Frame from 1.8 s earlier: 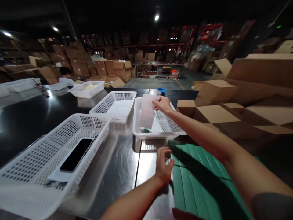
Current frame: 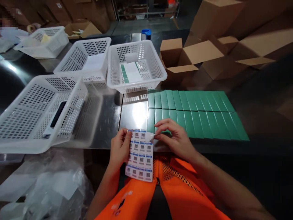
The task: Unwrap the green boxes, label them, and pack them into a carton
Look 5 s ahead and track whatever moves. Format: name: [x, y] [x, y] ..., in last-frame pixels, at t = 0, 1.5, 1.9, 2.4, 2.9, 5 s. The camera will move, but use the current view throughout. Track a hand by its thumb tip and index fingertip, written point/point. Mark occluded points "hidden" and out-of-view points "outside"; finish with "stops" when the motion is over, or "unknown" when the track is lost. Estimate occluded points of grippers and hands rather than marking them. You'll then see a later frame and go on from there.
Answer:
QR label backing sheet: [141, 155] [145, 151] [143, 152] [151, 158] [150, 158] hidden
QR code sticker: hidden hidden hidden [148, 138] [166, 117] [165, 118]
left hand: [131, 131]/[130, 137] [135, 134]/[136, 140] [133, 135]/[134, 141] [141, 134]/[140, 141] [142, 136]/[141, 143] unknown
right hand: [156, 131]/[157, 131] [158, 112]/[162, 106] [159, 115]/[162, 105] [151, 133]/[152, 134] [166, 116]/[171, 106] unknown

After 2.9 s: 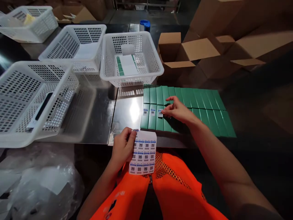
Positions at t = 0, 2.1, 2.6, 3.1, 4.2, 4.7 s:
QR label backing sheet: [143, 152] hidden hidden [177, 149] [155, 150] [163, 144]

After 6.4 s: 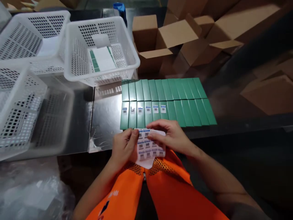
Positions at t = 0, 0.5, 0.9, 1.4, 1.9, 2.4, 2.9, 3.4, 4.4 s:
QR label backing sheet: [149, 147] [151, 144] [150, 145] [153, 145] [166, 153] [159, 151] [158, 149] [156, 136] [167, 146]
QR code sticker: hidden [162, 139] [171, 109] stops
QR code sticker: hidden hidden hidden hidden [186, 105] [183, 101] [179, 109] stops
left hand: [137, 130]/[136, 140] [143, 130]/[142, 136] [143, 132]/[142, 137] [146, 132]/[146, 137] [158, 146]/[154, 154] [153, 144]/[148, 151] [152, 142]/[148, 149] [148, 135]/[147, 136] [149, 134]/[144, 124]
right hand: [149, 137]/[147, 128] [167, 131]/[169, 131] [172, 106]/[178, 95] [165, 114]/[168, 105] [189, 104]/[190, 104] [182, 101]/[188, 98] [178, 108]/[184, 96] [166, 132]/[169, 116] [179, 140]/[178, 128]

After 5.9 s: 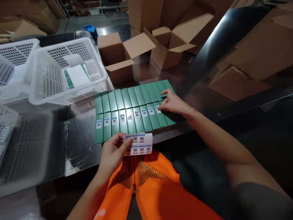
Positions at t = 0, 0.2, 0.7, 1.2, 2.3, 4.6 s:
QR label backing sheet: [138, 144] [140, 143] [144, 141] [144, 142] [148, 145] [129, 140]
QR code sticker: hidden hidden [167, 102] [165, 108] stops
left hand: [135, 137]/[129, 140] [136, 135]/[130, 138] [140, 133]/[133, 138] [140, 135]/[134, 139] [144, 136]/[138, 141] unknown
right hand: [159, 108]/[161, 96] [154, 113]/[156, 105] [166, 103]/[170, 99] [167, 108]/[169, 97] [172, 105]/[178, 95] [141, 150]/[137, 122]

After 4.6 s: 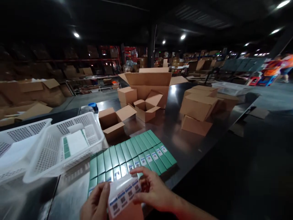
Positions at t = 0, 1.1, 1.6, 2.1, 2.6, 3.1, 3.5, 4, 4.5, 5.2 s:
QR label backing sheet: [125, 197] outside outside outside outside outside outside outside outside outside
QR code sticker: hidden hidden hidden hidden [81, 179] [96, 152] [102, 154] stops
QR code sticker: hidden hidden hidden hidden hidden hidden hidden [75, 181] [77, 185] [106, 152]
right hand: [138, 209]/[130, 173] [84, 159]/[93, 151] [90, 159]/[98, 147] [84, 164]/[91, 158] [78, 170]/[82, 165] [91, 154]/[96, 147] [98, 155]/[102, 143] [74, 182]/[76, 179] [78, 183]/[77, 178] [102, 151]/[107, 142]

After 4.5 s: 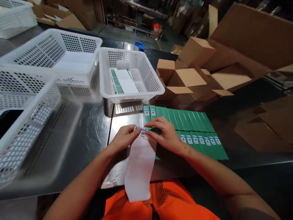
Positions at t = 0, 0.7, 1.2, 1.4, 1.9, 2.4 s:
QR label backing sheet: [141, 164] [131, 171] [134, 170] [129, 167] [145, 158] [148, 165]
QR code sticker: [143, 132] [161, 113] stops
right hand: [146, 131]/[145, 126] [160, 111]/[165, 104] [158, 113]/[163, 104] [143, 130]/[143, 121] [144, 140]/[139, 137] [159, 141]/[156, 144]

